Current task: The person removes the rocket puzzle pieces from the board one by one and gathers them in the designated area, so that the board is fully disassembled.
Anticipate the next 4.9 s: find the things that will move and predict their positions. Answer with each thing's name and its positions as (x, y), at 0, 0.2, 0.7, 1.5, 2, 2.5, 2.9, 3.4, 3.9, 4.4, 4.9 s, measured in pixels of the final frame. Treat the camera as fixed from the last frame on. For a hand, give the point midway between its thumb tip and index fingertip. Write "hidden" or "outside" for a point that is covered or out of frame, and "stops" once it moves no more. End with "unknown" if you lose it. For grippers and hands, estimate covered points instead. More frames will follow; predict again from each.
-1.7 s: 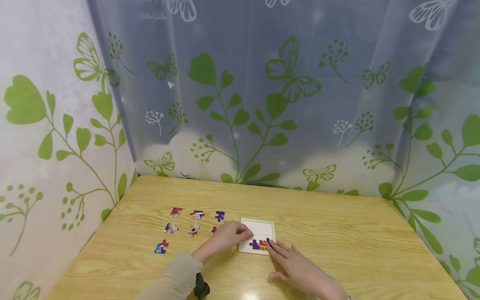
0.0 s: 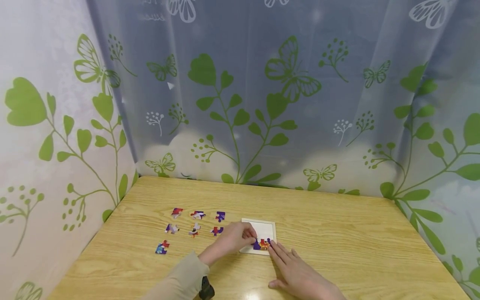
purple and orange-red puzzle piece: (259, 244) (260, 244) (257, 240) (230, 233) (215, 233) (197, 236) (190, 247) stops
left hand: (255, 235) (255, 235) (252, 231) (227, 224) (212, 223) (196, 227) (191, 236) (192, 241) (196, 226) (217, 218) (243, 218)

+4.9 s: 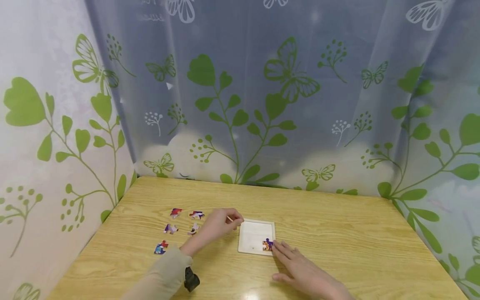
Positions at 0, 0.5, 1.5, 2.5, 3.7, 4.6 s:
purple and yellow corner puzzle piece: (268, 245) (268, 245) (269, 246) (267, 240) (230, 232) (215, 247)
left hand: (242, 218) (261, 226) (267, 234) (265, 229) (230, 222) (218, 239)

